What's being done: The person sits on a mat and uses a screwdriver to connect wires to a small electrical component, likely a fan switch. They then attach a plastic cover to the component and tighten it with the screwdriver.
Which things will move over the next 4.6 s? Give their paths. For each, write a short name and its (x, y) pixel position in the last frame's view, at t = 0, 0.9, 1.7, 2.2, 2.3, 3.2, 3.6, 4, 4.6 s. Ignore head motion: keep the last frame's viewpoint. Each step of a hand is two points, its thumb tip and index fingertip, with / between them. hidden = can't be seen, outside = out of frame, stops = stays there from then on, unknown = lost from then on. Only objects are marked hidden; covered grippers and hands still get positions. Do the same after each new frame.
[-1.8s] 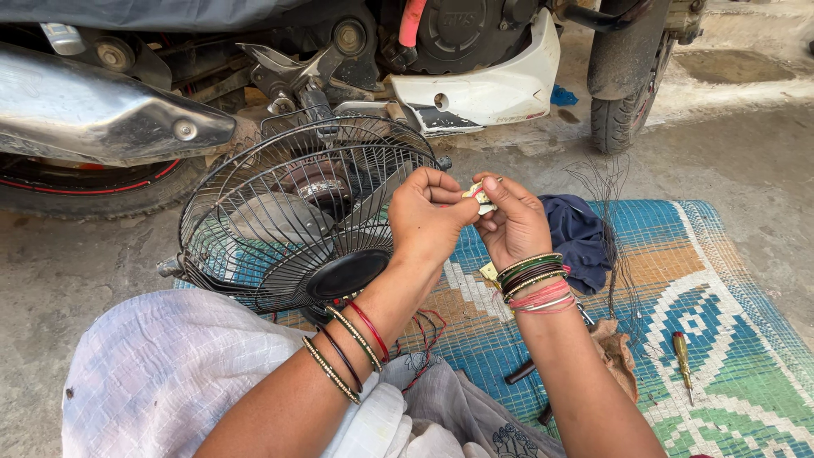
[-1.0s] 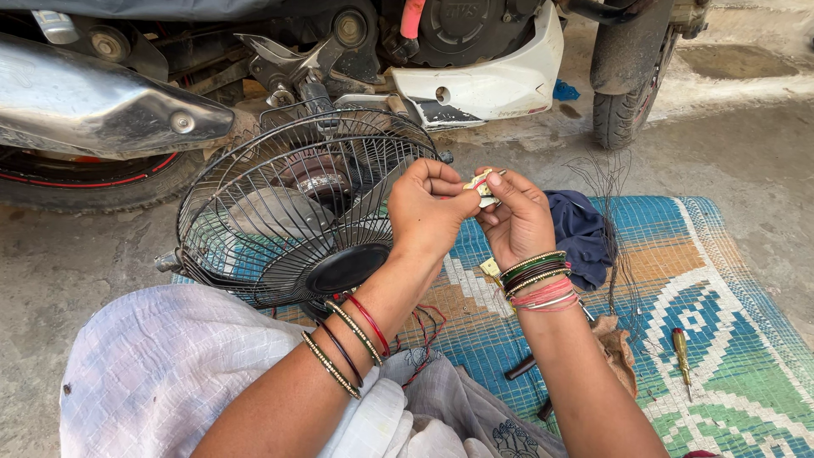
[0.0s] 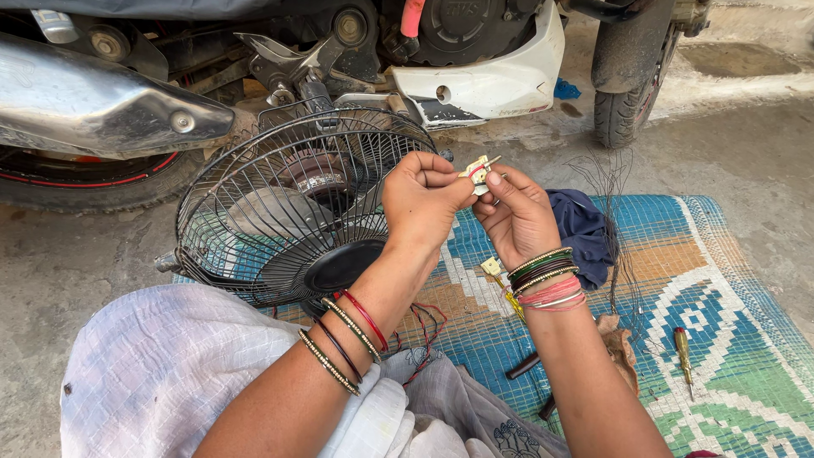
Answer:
right hand: (495, 176)/(486, 170) (501, 163)/(487, 169) (514, 158)/(494, 170) (498, 166)/(490, 173) (499, 165)/(489, 173) (537, 211)/(523, 215) (506, 294)/(493, 278) (488, 302)/(485, 268) (486, 300)/(486, 280)

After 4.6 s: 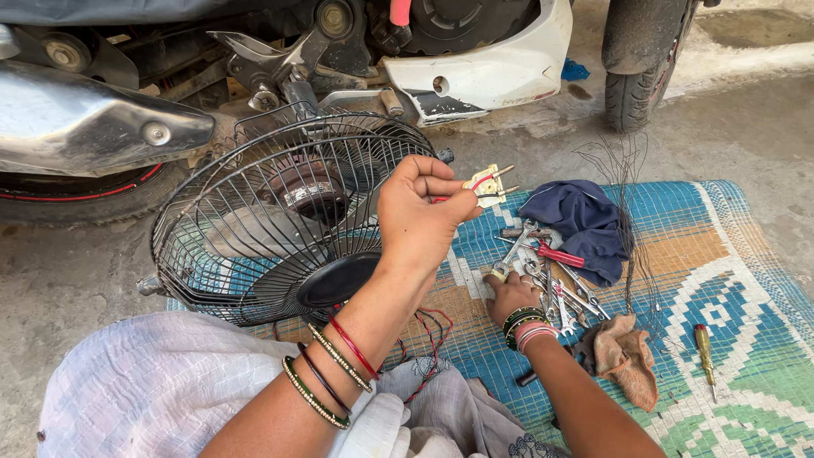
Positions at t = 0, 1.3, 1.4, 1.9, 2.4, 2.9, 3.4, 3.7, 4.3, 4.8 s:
cream plastic plug cover: (499, 271) (495, 288) stops
right hand: (488, 304)/(487, 282) (499, 186)/(496, 176) (499, 188)/(496, 178) (500, 194)/(495, 179) (501, 191)/(498, 180) (518, 179)/(504, 174) (507, 178)/(505, 175) (507, 178)/(502, 173) (505, 191)/(498, 184) (508, 191)/(494, 182)

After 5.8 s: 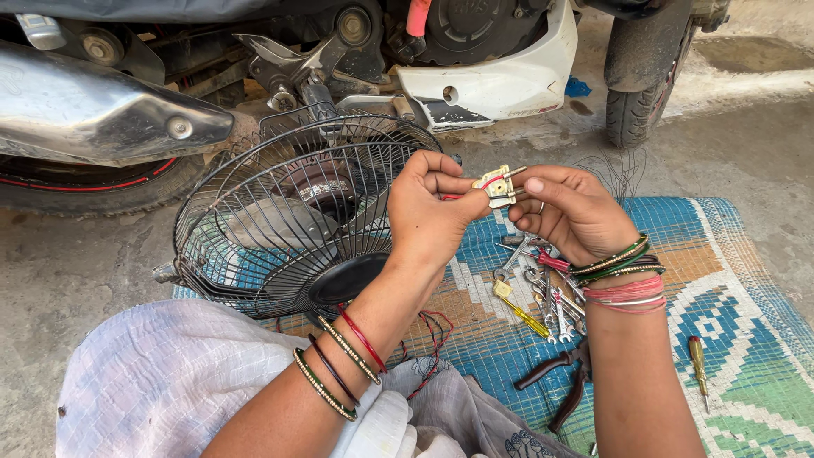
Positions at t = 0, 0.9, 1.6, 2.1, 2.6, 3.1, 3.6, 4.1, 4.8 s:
right hand: (532, 184)/(510, 184) (518, 181)/(503, 175) (516, 181)/(505, 172) (499, 202)/(495, 178) (503, 203)/(496, 185) (520, 198)/(503, 183) (514, 200)/(501, 182) (520, 204)/(506, 188) (517, 182)/(505, 179)

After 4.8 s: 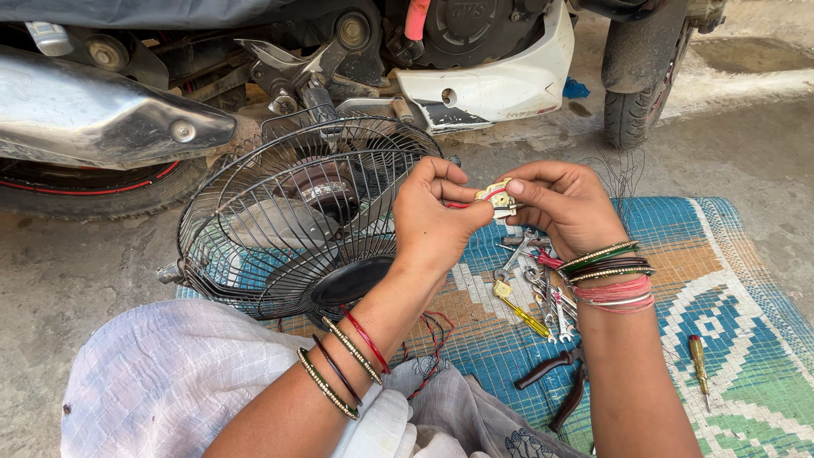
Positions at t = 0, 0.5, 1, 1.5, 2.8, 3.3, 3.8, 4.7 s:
cream two-pin plug body with wires: (499, 200) (497, 202) (496, 198) (492, 190) (490, 180) (491, 182) (495, 186) (498, 192)
cream plastic plug cover: (502, 290) (502, 290) (502, 290) (502, 290) (502, 290) (502, 290) (499, 287) (566, 158)
left hand: (487, 208)/(464, 180) (488, 210)/(462, 183) (485, 205)/(462, 177) (479, 198)/(457, 176) (479, 188)/(453, 170) (481, 191)/(455, 171) (484, 196)/(459, 175) (481, 201)/(459, 172)
right hand: (516, 183)/(503, 180) (511, 187)/(499, 183) (514, 181)/(502, 178) (507, 173)/(497, 174) (519, 164)/(493, 164) (562, 161)/(513, 170) (503, 313)/(494, 284) (564, 177)/(571, 147)

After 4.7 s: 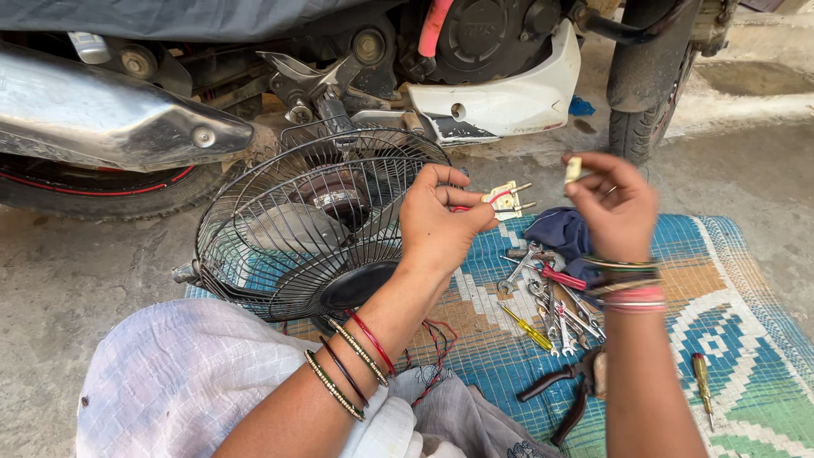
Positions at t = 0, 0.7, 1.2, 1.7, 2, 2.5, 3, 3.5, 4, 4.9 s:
cream plastic plug cover: (572, 169) (519, 207) stops
right hand: (570, 187)/(577, 159) (523, 225)/(517, 190) (515, 229)/(510, 192) (526, 227)/(535, 183) (518, 229)/(525, 184) (518, 230)/(519, 194) stops

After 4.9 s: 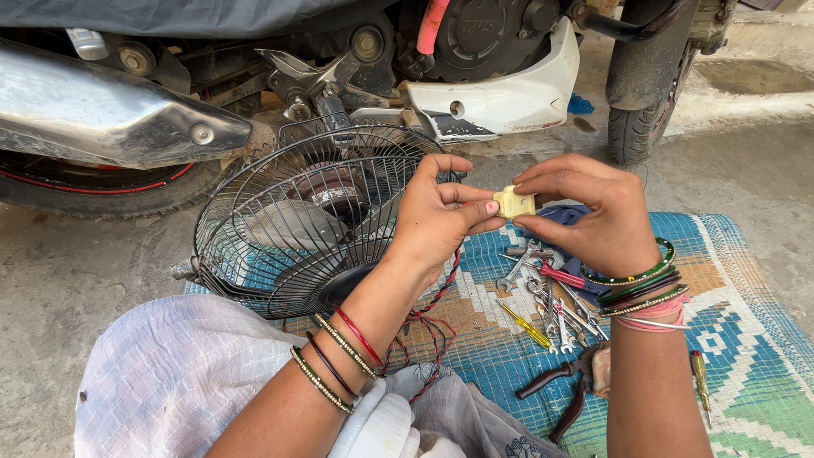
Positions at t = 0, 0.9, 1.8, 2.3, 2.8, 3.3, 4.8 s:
left hand: (492, 202)/(470, 167) (507, 210)/(471, 163) (508, 216)/(479, 167) (507, 220)/(479, 174) (508, 216)/(481, 171) (501, 209)/(475, 172) (505, 215)/(486, 187)
right hand: (519, 220)/(523, 189) (524, 213)/(529, 157) (536, 209)/(523, 185) (484, 297)/(483, 300) (487, 326)/(486, 324) (547, 209)/(545, 204) (517, 215)/(522, 198)

